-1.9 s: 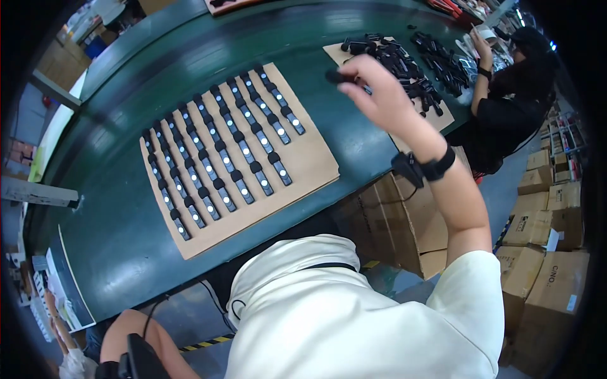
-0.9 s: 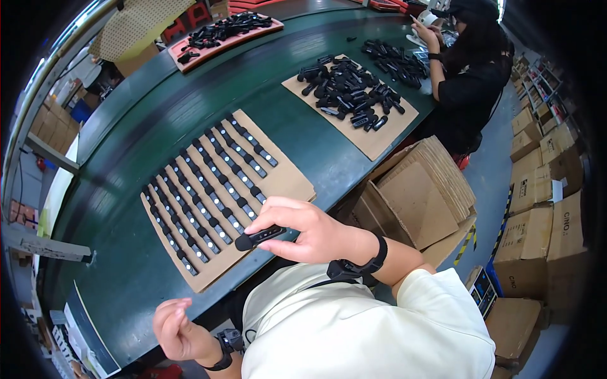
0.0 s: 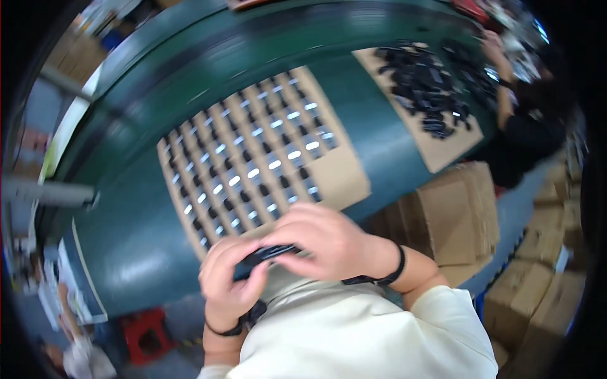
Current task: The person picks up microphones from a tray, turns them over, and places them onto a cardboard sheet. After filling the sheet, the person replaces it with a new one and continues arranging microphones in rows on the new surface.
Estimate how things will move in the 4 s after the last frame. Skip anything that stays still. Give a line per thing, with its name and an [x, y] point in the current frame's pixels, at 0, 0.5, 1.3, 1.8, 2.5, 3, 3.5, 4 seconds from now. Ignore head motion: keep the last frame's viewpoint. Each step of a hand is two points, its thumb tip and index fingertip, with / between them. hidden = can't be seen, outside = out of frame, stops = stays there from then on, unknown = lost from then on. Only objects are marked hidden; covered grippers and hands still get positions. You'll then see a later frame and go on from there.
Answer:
black clip-on microphone: [266, 256] [270, 242] [277, 241] [326, 178] [326, 169] stops
black clip-on microphone: [407, 105] [407, 105] [407, 105] [407, 105] [407, 105] [407, 102] [367, 139] [274, 236]
left hand: [266, 258]/[252, 242] [273, 249]/[261, 233] [284, 247]/[272, 232] [232, 252]/[225, 241] [199, 255]/[193, 248] [197, 253]/[193, 246] [235, 250]/[226, 239] [268, 255]/[254, 231]
right hand: [278, 257]/[270, 240] [285, 246]/[273, 229] [292, 246]/[281, 230] [346, 187]/[339, 177] [346, 194]/[341, 187] [412, 110]/[414, 101] [374, 146]/[372, 133] [291, 242]/[285, 224]

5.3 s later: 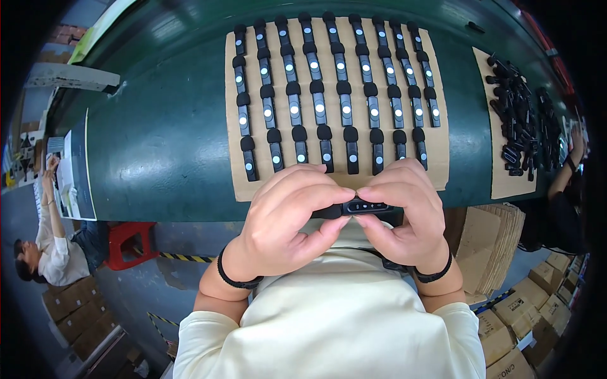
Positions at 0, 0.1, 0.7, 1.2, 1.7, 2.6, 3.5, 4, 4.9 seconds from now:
black clip-on microphone: [355, 207] [355, 207] [360, 207] [447, 152] [437, 144] [437, 148] [437, 148] hidden hidden
cardboard sheet with handwriting: hidden hidden hidden hidden hidden [467, 235] [547, 237] [394, 92] [344, 106]
left hand: [342, 214]/[344, 191] [342, 215]/[344, 191] [351, 212]/[353, 191] [294, 196]/[292, 179] [237, 175]/[236, 162] [237, 172]/[245, 162] [315, 215]/[318, 198] [275, 166]/[275, 128] [245, 130]/[225, 103]
right hand: [356, 214]/[366, 192] [357, 213]/[366, 193] [367, 212]/[372, 196] [448, 175]/[455, 166] [437, 175]/[442, 167] [475, 259]/[483, 258] unknown

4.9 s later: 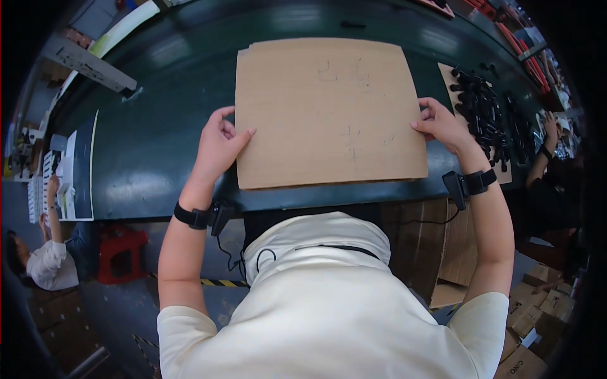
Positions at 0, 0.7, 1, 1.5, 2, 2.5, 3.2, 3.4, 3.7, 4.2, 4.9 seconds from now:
black clip-on microphone: [353, 26] [353, 26] [353, 26] [353, 26] [311, 21] [328, 33] [336, 165] [331, 165] [334, 162] [333, 161] [340, 167]
left hand: [251, 130]/[236, 110] [255, 137]/[233, 105] [219, 85]/[211, 58] [290, 15]/[286, 10] [295, 33]/[291, 28] [306, 43]/[307, 44] [323, 172]/[318, 148] [323, 174]/[318, 149] [324, 166]/[322, 142] [327, 166]/[324, 143] [334, 172]/[340, 145]
right hand: [412, 124]/[413, 106] [408, 123]/[412, 100] [428, 111]/[430, 94] [427, 116]/[426, 104] [430, 120]/[428, 109] [441, 133]/[440, 112] [343, 171]/[341, 149] [341, 168]/[340, 147] [336, 165]/[339, 140] [336, 166]/[340, 139] [343, 172]/[343, 149]

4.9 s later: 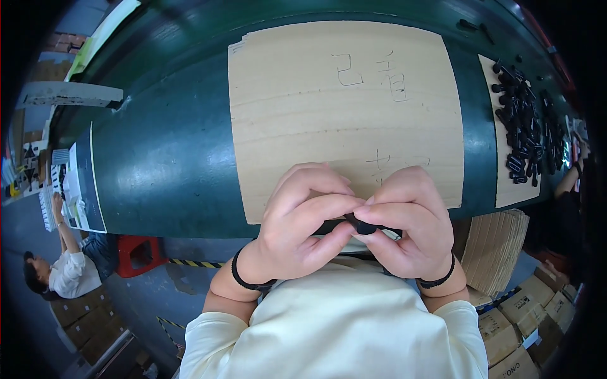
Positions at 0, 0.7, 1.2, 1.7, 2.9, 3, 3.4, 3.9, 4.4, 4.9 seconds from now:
black clip-on microphone: [358, 223] [217, 128] [232, 50] [244, 59] stops
black clip-on microphone: [468, 26] [468, 26] [468, 26] [468, 26] [468, 26] [468, 26] [468, 26] [444, 40] [341, 210] [333, 204]
black clip-on microphone: [487, 33] [487, 33] [487, 33] [487, 33] [487, 33] [487, 33] outside [494, 14] [420, 224] [409, 213]
left hand: [351, 221]/[360, 198] [223, 141]/[218, 126] [235, 67]/[233, 57] [247, 84]/[248, 64] [237, 103]/[234, 72] [238, 106]/[234, 76] [238, 135]/[235, 108] [259, 193]/[251, 166] [339, 225]/[339, 196] [331, 215]/[327, 193]
right hand: [362, 229]/[363, 212] [372, 178]/[370, 132] [371, 179]/[370, 130] [370, 179]/[371, 133] [455, 39]/[455, 22] [443, 23]/[445, 11] [416, 6]/outside [462, 49]/[460, 37] [367, 222]/[375, 193] [353, 217]/[361, 190]

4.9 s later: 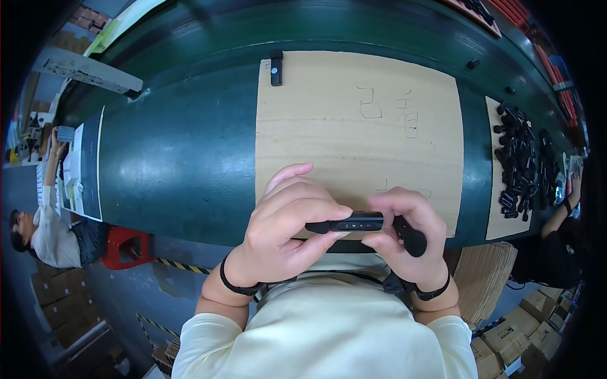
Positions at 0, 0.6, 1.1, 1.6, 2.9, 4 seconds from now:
black clip-on microphone: [345, 223] [311, 170] [295, 67] [296, 68] [294, 64] [294, 64]
black clip-on microphone: [410, 236] [399, 209] [396, 203] [401, 191] [350, 149] [339, 170]
left hand: [340, 232]/[341, 213] [299, 182]/[301, 151] [292, 58]/[294, 48] [292, 52]/[294, 45] [331, 176]/[343, 148] [339, 177]/[349, 158]
right hand: [360, 236]/[370, 213] [375, 214]/[376, 198] [385, 211]/[387, 196] [389, 215]/[398, 192] [358, 179]/[366, 150] [354, 130]/[340, 123]

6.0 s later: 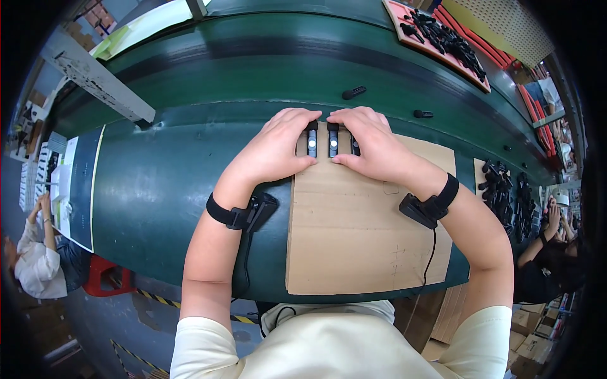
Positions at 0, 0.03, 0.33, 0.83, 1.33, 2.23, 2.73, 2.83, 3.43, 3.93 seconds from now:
cardboard sheet with handwriting: [370, 212] [370, 212] [370, 212] [370, 212] [370, 212] [370, 212] [370, 212] [370, 212] [372, 214] [394, 247]
black clip-on microphone: [354, 93] [354, 93] [354, 93] [354, 93] [354, 93] [298, 75] [304, 258] [297, 272] [306, 294] [365, 363]
black clip-on microphone: [423, 114] [423, 114] [423, 114] [423, 114] [423, 114] [411, 96] [481, 241] [473, 259] [456, 278] [472, 313]
left hand: [313, 159]/[319, 118] [312, 158]/[318, 117] [309, 158]/[316, 116] [311, 160]/[316, 113] [299, 106]/[292, 85] [269, 73]/[267, 69] [232, 193]/[242, 184] [265, 221]/[266, 211] [286, 241]/[278, 225] [288, 290]/[289, 271]
right hand: [341, 159]/[332, 121] [341, 159]/[332, 121] [340, 159]/[332, 122] [348, 159]/[339, 119] [404, 122]/[401, 97] [404, 108]/[405, 98] [466, 233]/[467, 223] [462, 245]/[466, 233] [442, 262]/[446, 249] [459, 287]/[460, 277]

